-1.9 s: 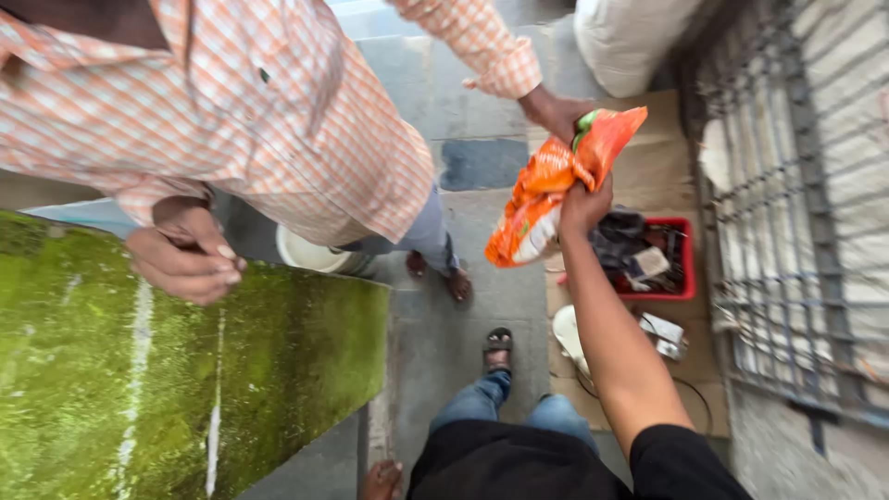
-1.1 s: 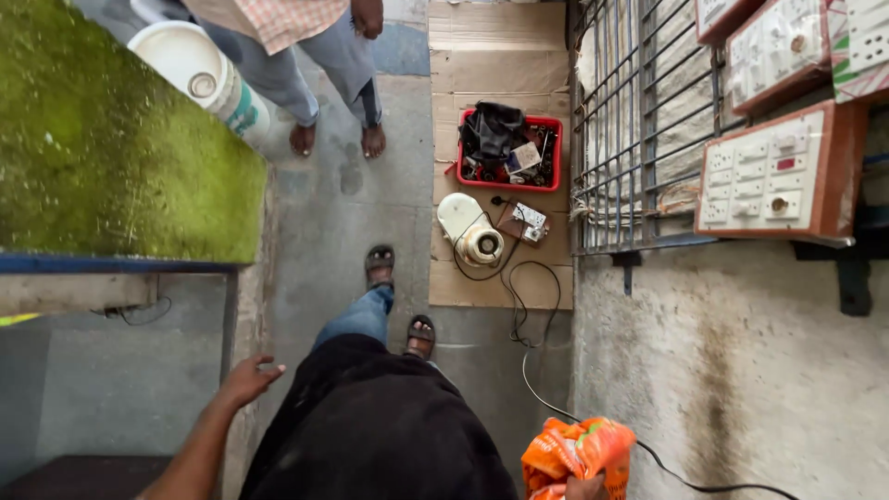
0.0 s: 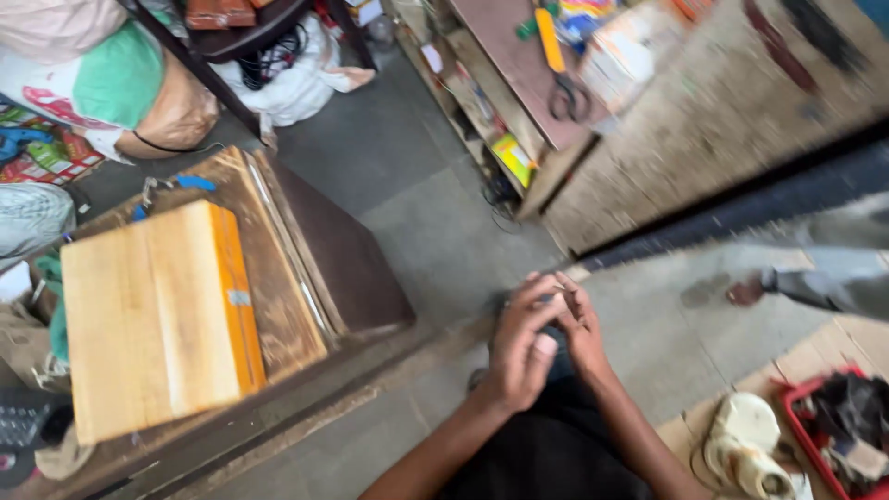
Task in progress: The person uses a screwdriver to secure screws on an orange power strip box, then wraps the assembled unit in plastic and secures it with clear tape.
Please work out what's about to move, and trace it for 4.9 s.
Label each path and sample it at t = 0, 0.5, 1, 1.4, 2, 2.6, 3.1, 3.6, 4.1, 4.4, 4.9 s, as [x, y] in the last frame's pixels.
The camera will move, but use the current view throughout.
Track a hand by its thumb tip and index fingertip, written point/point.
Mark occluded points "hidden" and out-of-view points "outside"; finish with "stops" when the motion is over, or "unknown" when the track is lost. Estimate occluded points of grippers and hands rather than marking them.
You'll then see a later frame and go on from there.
left hand: [543, 334]/[552, 302] [367, 192]/[413, 197] outside outside outside outside outside outside outside outside outside
right hand: [566, 303]/[557, 281] [373, 246]/[380, 194] [351, 70]/[369, 79] outside outside outside outside outside outside outside outside

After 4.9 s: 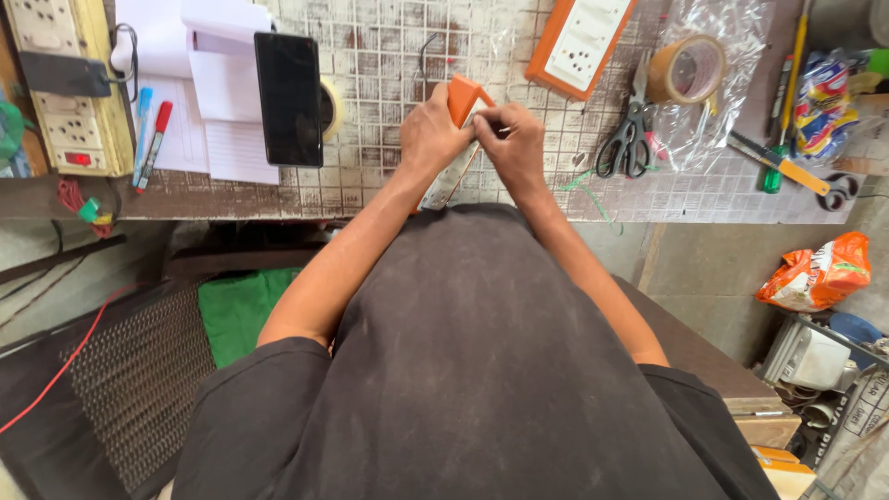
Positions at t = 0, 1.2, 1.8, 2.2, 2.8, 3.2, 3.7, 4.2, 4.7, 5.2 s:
green and yellow screwdriver: hidden hidden hidden hidden [546, 150] [534, 155] [531, 153] [535, 154] [531, 157] [529, 161]
left hand: [479, 121]/[448, 97] [487, 113]/[454, 97] [487, 111]/[454, 96] [489, 127]/[451, 79] [487, 123]/[453, 85] [485, 123]/[450, 86] [482, 128]/[453, 84] stops
right hand: [477, 118]/[478, 114] [485, 113]/[495, 119] [483, 110]/[494, 121] [500, 110]/[500, 118] [560, 175]/[563, 167] [542, 171]/[553, 162] stops

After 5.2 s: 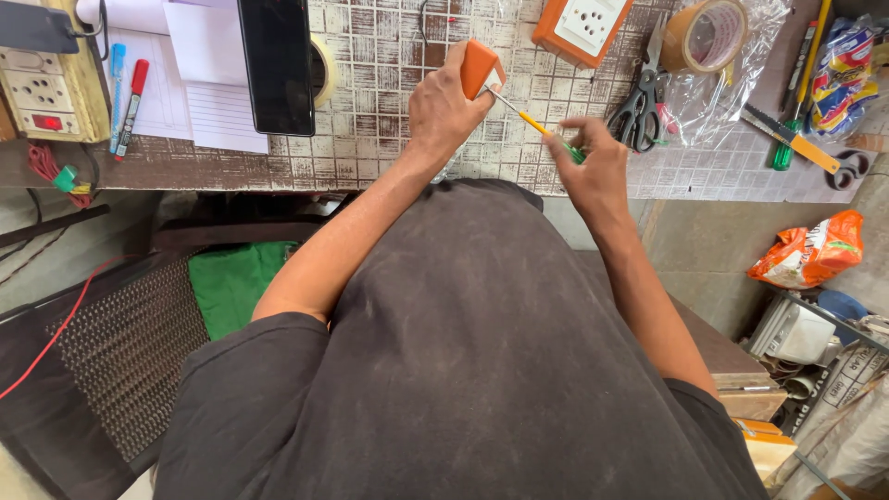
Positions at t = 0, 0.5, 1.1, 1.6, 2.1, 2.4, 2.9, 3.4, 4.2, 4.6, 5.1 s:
green and yellow screwdriver: [539, 128] [541, 127] [541, 129] [539, 127] [542, 124] [541, 124] [544, 123] [539, 125] [546, 126] [559, 113] [546, 114]
left hand: [493, 91]/[466, 43] [495, 89]/[467, 45] [496, 88]/[467, 45] [494, 90]/[468, 44] [493, 92]/[468, 43] [493, 93]/[468, 46] [493, 92]/[467, 44] [492, 94]/[466, 44] [500, 98]/[472, 47] [497, 107]/[484, 29] [495, 111]/[484, 36]
right hand: [549, 137]/[562, 130] [549, 134]/[561, 134] [545, 141]/[562, 132] [542, 143]/[561, 133] [550, 130]/[560, 136] [552, 130]/[562, 132] [549, 134]/[566, 134] [552, 127]/[556, 139] [552, 140]/[565, 130] [563, 130]/[576, 114] [552, 131]/[564, 113]

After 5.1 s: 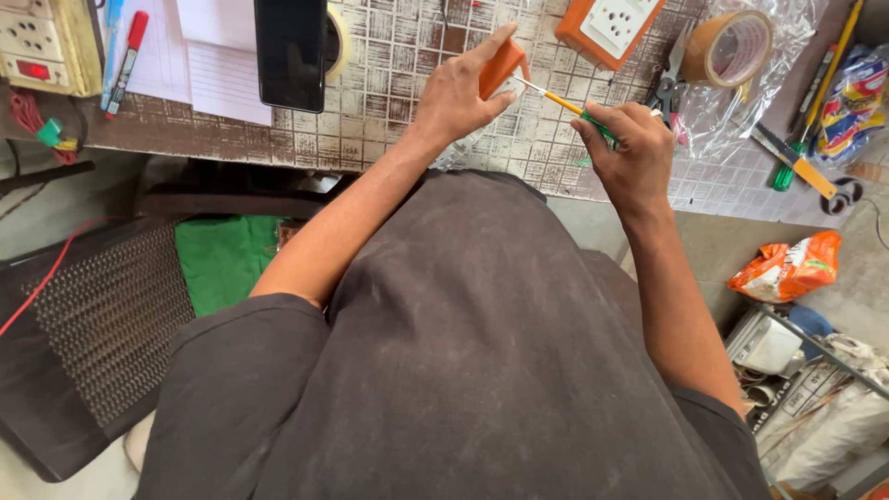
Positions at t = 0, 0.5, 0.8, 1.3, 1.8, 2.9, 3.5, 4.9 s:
green and yellow screwdriver: [568, 106] [541, 69] [566, 85] [551, 91] [534, 72] [552, 128] [551, 125] [549, 120]
left hand: [513, 99]/[510, 19] [515, 105]/[518, 23] [505, 94]/[502, 14] [506, 98]/[499, 17] [512, 114]/[519, 36] [506, 88]/[490, 27] [501, 88]/[490, 18] [505, 85]/[496, 42]
right hand: [573, 123]/[586, 107] [548, 72]/[567, 56] [572, 97]/[584, 81] [557, 112]/[571, 98] [551, 68]/[556, 40] [557, 148]/[575, 134] [556, 149]/[571, 132] [556, 141]/[571, 130]

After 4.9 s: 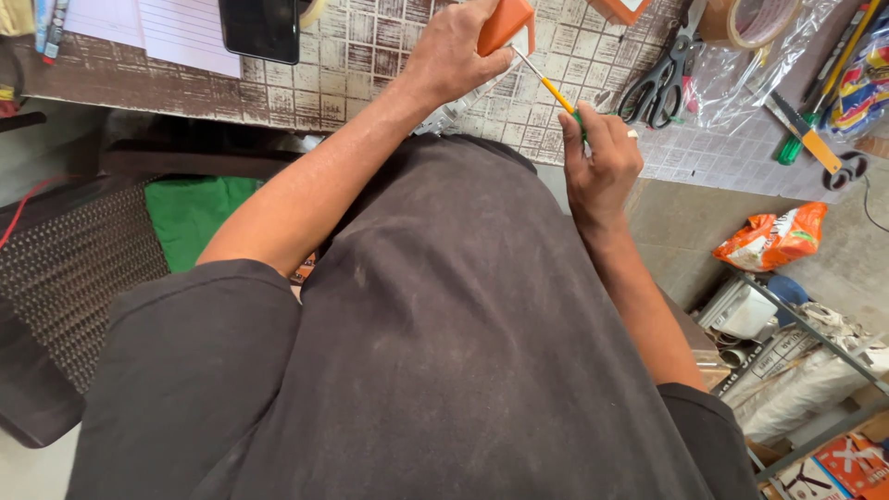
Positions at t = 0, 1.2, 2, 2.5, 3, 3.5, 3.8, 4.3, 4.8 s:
right hand: [562, 121]/[579, 110] [564, 122]/[583, 116] [575, 101]/[575, 123] [569, 107]/[571, 125] [577, 111]/[595, 93] [571, 125]/[593, 109] [569, 116]/[583, 111] [568, 119]/[584, 106] [572, 116]/[581, 116]

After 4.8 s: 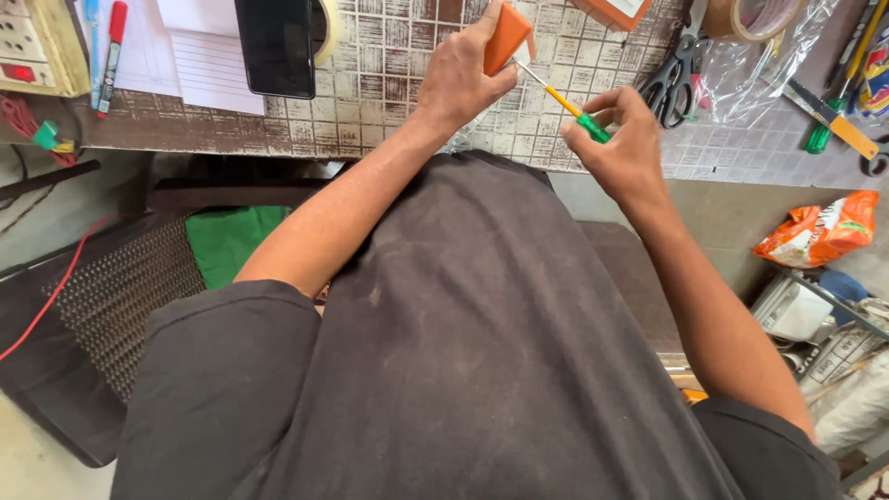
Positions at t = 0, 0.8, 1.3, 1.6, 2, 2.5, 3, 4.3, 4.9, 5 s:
orange power strip box: [488, 65] [485, 71] [486, 72] [483, 72] [415, 58] [330, 33] [426, 2] [493, 15] [501, 101] [516, 96]
green and yellow screwdriver: [565, 103] [555, 92] [556, 92] [558, 84] [577, 54] outside outside outside [520, 44] [522, 45]
left hand: [511, 67]/outside [512, 58]/[497, 15] [513, 58]/[498, 21] [511, 60]/[495, 26] [431, 29]/outside [278, 14]/outside [418, 9]/outside [505, 68]/[458, 2] [523, 93]/[501, 29] [518, 92]/[506, 36]
right hand: [573, 113]/[582, 111] [563, 118]/[571, 94] [566, 121]/[573, 101] [578, 96]/[578, 100] [564, 61]/[569, 61] outside outside outside/[535, 19] [515, 59]/[513, 70] [519, 59]/[514, 68]

